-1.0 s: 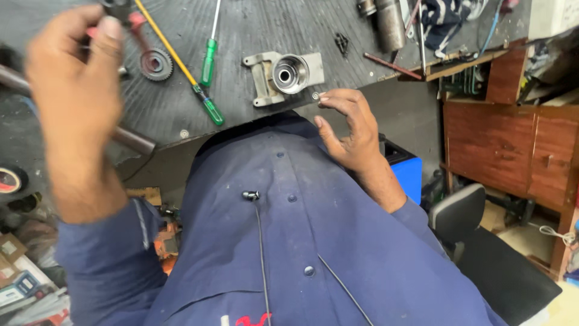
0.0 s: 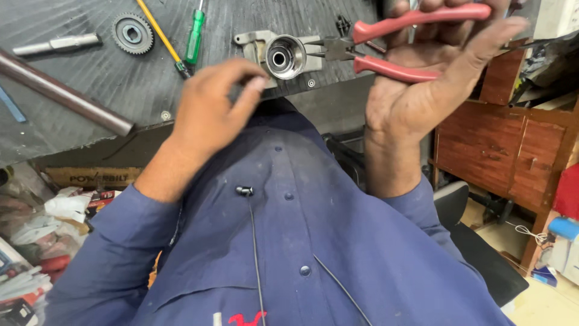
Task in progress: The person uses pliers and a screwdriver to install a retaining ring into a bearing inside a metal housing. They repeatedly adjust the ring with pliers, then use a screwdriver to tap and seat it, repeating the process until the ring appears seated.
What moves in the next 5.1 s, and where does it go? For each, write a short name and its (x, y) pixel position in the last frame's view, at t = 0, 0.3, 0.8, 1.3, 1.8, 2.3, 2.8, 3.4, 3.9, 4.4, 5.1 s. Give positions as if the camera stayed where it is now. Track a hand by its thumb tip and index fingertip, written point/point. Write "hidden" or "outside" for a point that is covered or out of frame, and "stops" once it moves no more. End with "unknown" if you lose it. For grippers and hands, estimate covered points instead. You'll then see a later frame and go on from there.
red-handled pliers: (380, 47) (332, 42) (331, 45) (328, 46) (326, 46) (323, 48) (319, 57) (317, 57) (316, 68) (307, 68) (312, 69)
metal bearing housing: (282, 56) (282, 56) (292, 61) (288, 63) (289, 62) (288, 62) (288, 64) stops
left hand: (266, 88)/(263, 78) (289, 91)/(270, 20) (301, 93)/(249, 13) (294, 92)/(253, 16) (295, 92)/(254, 14) (291, 91)/(290, 70) (287, 95)/(290, 80) (289, 96)/(289, 80) (287, 98)/(282, 82) (279, 94)/(273, 59) (279, 95)/(276, 62)
right hand: (510, 54)/(481, 1) (408, 27)/outside (394, 29)/outside (394, 15)/outside (389, 12)/outside (389, 12)/outside (379, 30)/(349, 18) (366, 31)/(341, 14) (360, 48)/(340, 37) (319, 65)/(317, 28) (344, 49)/(324, 38)

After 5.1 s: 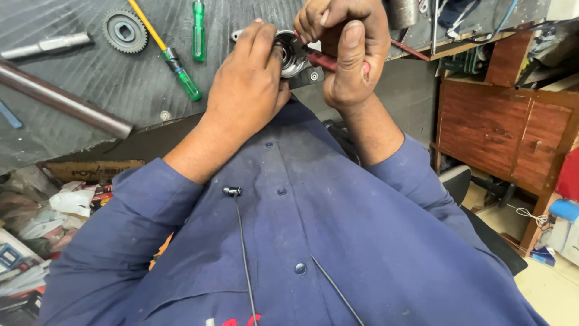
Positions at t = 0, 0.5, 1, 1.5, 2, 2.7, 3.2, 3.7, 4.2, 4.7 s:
red-handled pliers: (318, 58) (314, 59) (319, 59) (317, 53) (312, 62) (308, 60) (307, 62) (307, 60) stops
metal bearing housing: (289, 54) (289, 55) (289, 53) (286, 55) (282, 66) (280, 64) stops
left hand: (282, 84)/(278, 48) (285, 85)/(278, 46) (284, 83)/(285, 34) (289, 84)/(280, 19) (284, 93)/(274, 35) (283, 90)/(273, 33) (280, 88)/(269, 32) (280, 86)/(270, 30) (281, 93)/(278, 76) (282, 93)/(281, 77)
right hand: (352, 36)/(330, 24) (341, 41)/(323, 25) (342, 40)/(330, 11) (339, 51)/outside (343, 54)/outside (345, 51)/outside (345, 51)/outside (345, 45)/outside (341, 41)/(325, 11) (331, 51)/outside

